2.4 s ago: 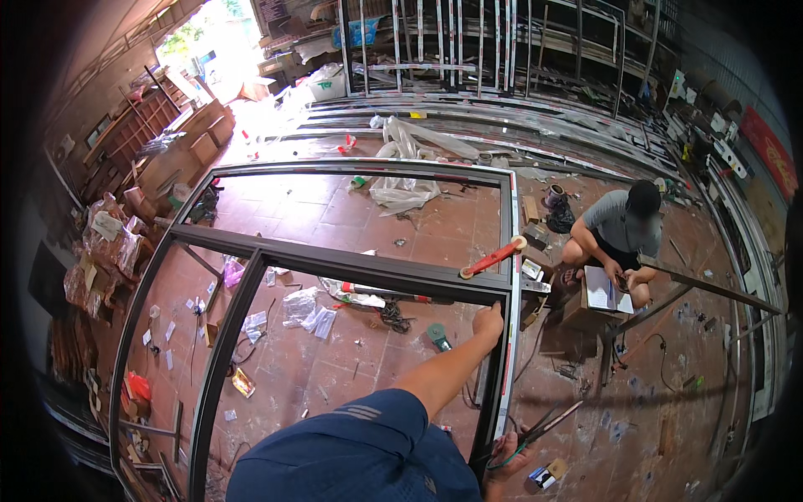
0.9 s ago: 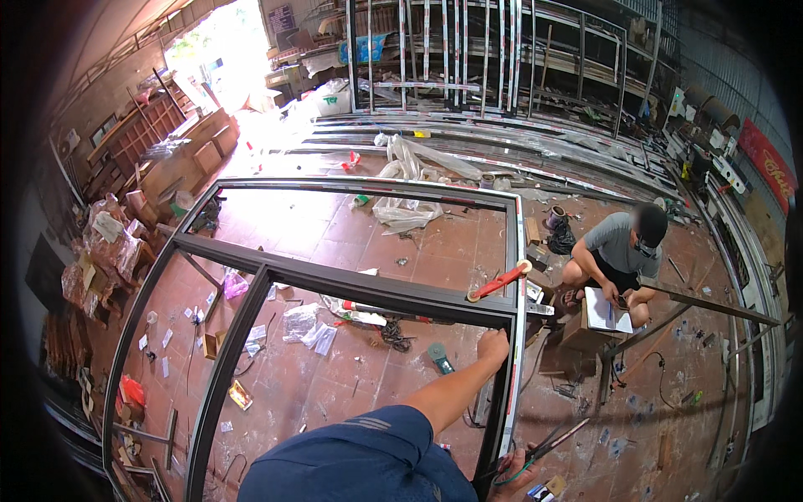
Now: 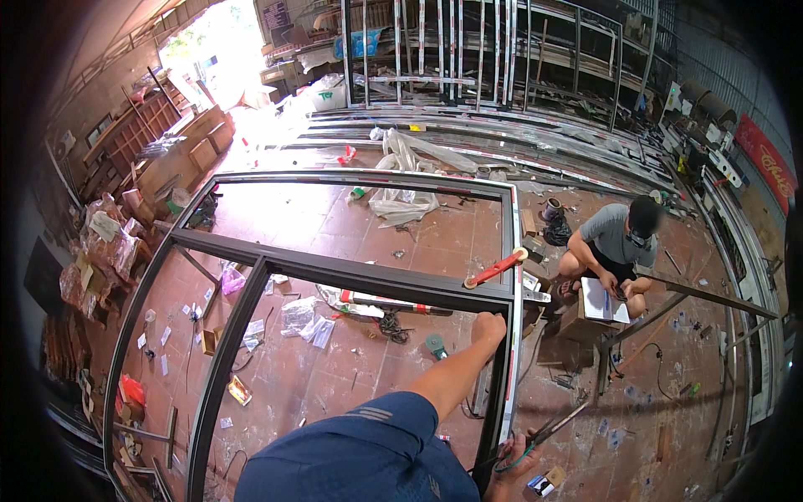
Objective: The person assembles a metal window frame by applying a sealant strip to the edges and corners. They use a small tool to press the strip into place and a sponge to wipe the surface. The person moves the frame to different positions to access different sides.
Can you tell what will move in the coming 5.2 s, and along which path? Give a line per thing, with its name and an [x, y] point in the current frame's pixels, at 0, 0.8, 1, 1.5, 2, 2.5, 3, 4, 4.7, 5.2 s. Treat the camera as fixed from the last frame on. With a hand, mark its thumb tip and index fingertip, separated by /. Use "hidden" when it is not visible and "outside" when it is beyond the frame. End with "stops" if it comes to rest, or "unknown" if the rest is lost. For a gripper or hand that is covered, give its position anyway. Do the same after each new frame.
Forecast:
green-handled scissors: [540, 435] [534, 439] [536, 440] [538, 436] [535, 437] [534, 434] [528, 433] outside outside outside
black rubber seal strip: [483, 464] [479, 462] [482, 461] [483, 458] [482, 460] [479, 460] [474, 459] outside outside outside
left hand: [499, 313]/[493, 322] [489, 329]/[485, 330] [497, 332]/[490, 330] [496, 327]/[491, 330] [497, 334]/[491, 337] [496, 345]/[489, 350] [485, 351]/[479, 353] [501, 372]/[495, 374] [492, 384]/[485, 387] [484, 401]/[477, 400]
right hand: [521, 436]/[530, 431] [518, 435]/[528, 429] [522, 434]/[532, 429] [520, 432]/[529, 429] [520, 434]/[528, 429] [518, 432]/[527, 428] [514, 430]/[523, 426] outside outside [506, 501]/[517, 499]

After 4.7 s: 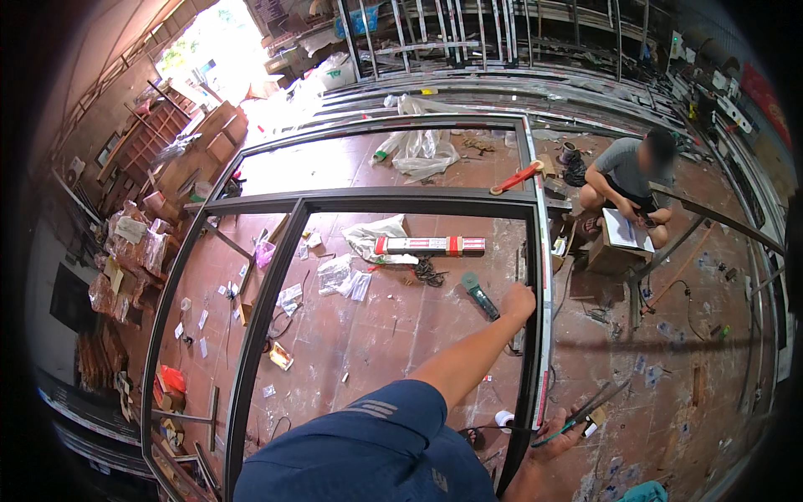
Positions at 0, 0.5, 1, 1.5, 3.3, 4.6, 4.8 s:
green-handled scissors: [577, 418] [574, 408] [578, 409] [575, 408] [572, 404] [561, 399] [571, 402]
left hand: [530, 288]/[524, 294] [524, 310]/[517, 312] [530, 314]/[531, 325] [522, 312]/[526, 319] [529, 338]/[520, 346] [507, 353]/[502, 356] [521, 361]/[514, 363]
right hand: [563, 411]/[573, 407] [557, 406]/[568, 404] [557, 406]/[568, 404] [556, 405]/[566, 402] [557, 401]/[565, 398] [546, 397]/[553, 394] [555, 401]/[562, 396]

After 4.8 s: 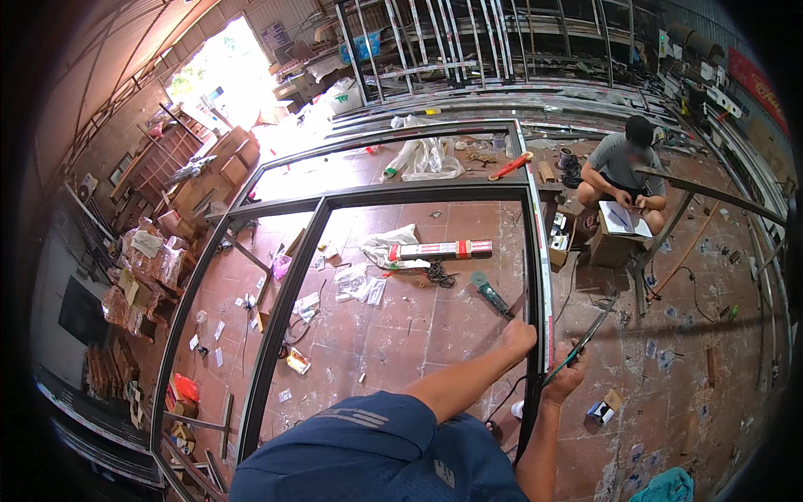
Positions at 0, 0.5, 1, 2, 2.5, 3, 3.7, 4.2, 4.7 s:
green-handled scissors: [578, 348] [575, 347] [577, 346] [586, 466] [582, 457] [577, 455] stops
black rubber seal strip: [518, 380] [516, 382] [518, 381] [507, 470] [511, 468] [515, 464] [508, 461] [511, 461] [514, 459]
left hand: [529, 327]/[524, 332] [526, 332]/[519, 336] [529, 338]/[522, 342] [538, 349]/[534, 355] [536, 348]/[529, 353] [533, 359]/[524, 360] [520, 362]/[517, 361] [528, 367]/[519, 370] [526, 384]/[520, 384]
right hand: [562, 347]/[569, 344] [560, 346]/[566, 344] [562, 344]/[567, 345] [576, 457]/[585, 455] [568, 452]/[576, 448] [564, 449]/[574, 446] [560, 448]/[569, 444] [565, 448]/[573, 444] [565, 443]/[574, 441]

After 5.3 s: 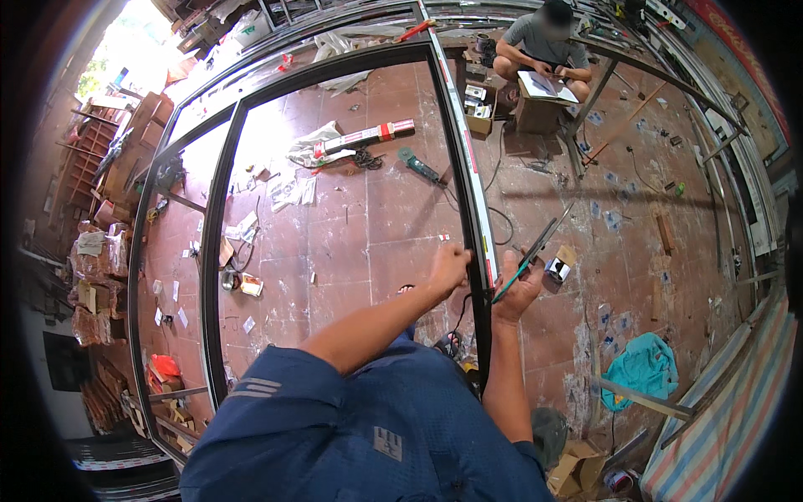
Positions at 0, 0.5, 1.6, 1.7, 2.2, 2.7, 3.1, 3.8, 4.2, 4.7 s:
green-handled scissors: [528, 259] [526, 257] [528, 255] [526, 258] [519, 254] [433, 173] [439, 144] [381, 106] [389, 115] [395, 109]
black rubber seal strip: [467, 299] [467, 311] [469, 310] [467, 311] [469, 288] [413, 206] [407, 130] [389, 117] [389, 98] [398, 88]
left hand: [471, 254]/[468, 262] [475, 261]/[469, 260] [472, 238]/[469, 244] [471, 232]/[467, 238] [469, 296]/[474, 300] [421, 224]/[423, 211] [412, 126]/[429, 147] [389, 108]/[391, 118] [382, 113]/[384, 119] [390, 109]/[393, 114]
right hand: [509, 255]/[521, 250] [506, 256]/[517, 249] [505, 258]/[518, 252] [502, 259]/[516, 252] [496, 251]/[512, 246] [412, 175]/[429, 172] [422, 144]/[441, 135] [450, 189]/[441, 187] [474, 292]/[482, 279] [465, 248]/[471, 243]

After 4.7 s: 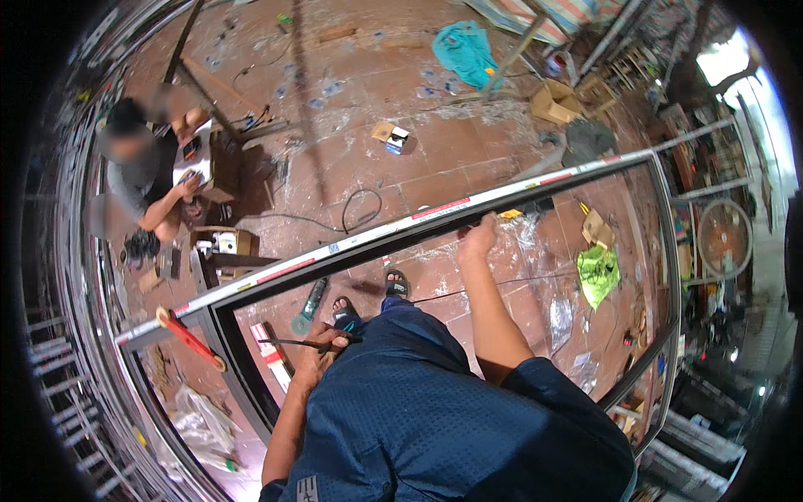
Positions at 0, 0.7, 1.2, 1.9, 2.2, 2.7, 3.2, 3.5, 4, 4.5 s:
green-handled scissors: [341, 335] [326, 329] [329, 329] [322, 327] [318, 328] [313, 323] [322, 325] [319, 321] [322, 320] hidden
black rubber seal strip: [299, 343] [284, 323] [300, 316] [288, 317] [296, 313] [345, 325] [327, 308] [317, 304] [322, 305] [337, 306]
left hand: [347, 342]/[347, 337] [331, 331]/[326, 329] [339, 331]/[337, 327] [325, 333]/[325, 328] [330, 335]/[329, 327] [331, 339]/[325, 333] [338, 339]/[318, 329] [333, 334]/[316, 330] [338, 338]/[323, 332] [343, 337]/[324, 330]
right hand: [492, 213]/[479, 209] [525, 200]/[515, 196] [560, 184]/[549, 181] [524, 197]/[508, 196] [490, 212]/[476, 211] [473, 215]/[463, 216] [490, 212]/[484, 209] [496, 204]/[488, 210] [472, 220]/[461, 214] [466, 218]/[456, 212]

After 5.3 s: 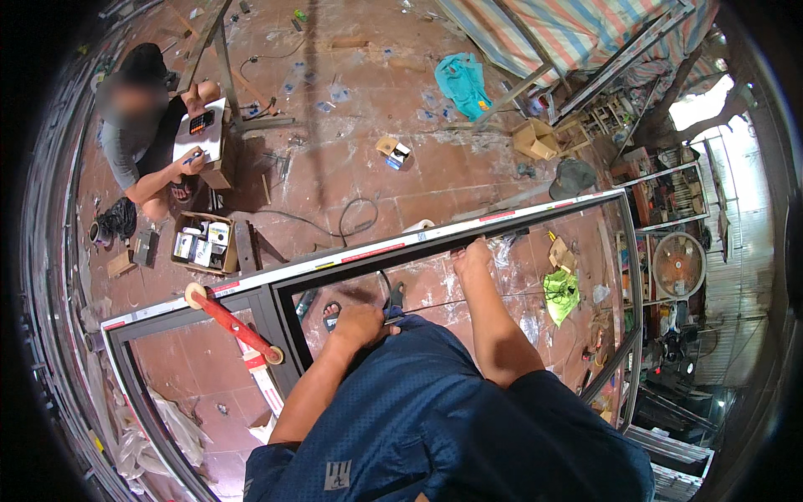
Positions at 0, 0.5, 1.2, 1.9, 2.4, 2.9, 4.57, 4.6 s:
green-handled scissors: hidden hidden hidden hidden [380, 314] [379, 330] [361, 363] [362, 363]
black rubber seal strip: [388, 291] [395, 291] [395, 291] [392, 291] [393, 312] [394, 338] [333, 368] [333, 368]
left hand: [399, 335]/[372, 326] [401, 336]/[376, 327] [402, 336]/[377, 327] [410, 322]/[384, 312] [358, 300]/[371, 301] [345, 318]/[363, 315] [340, 354]/[359, 357] [341, 353]/[361, 356]
right hand: [481, 234]/[471, 229] [472, 235]/[460, 236] [454, 246]/[448, 253] [436, 251]/[433, 257] [410, 260]/[408, 270] [383, 267]/[381, 275] [290, 297]/[289, 300] [290, 297]/[289, 300]

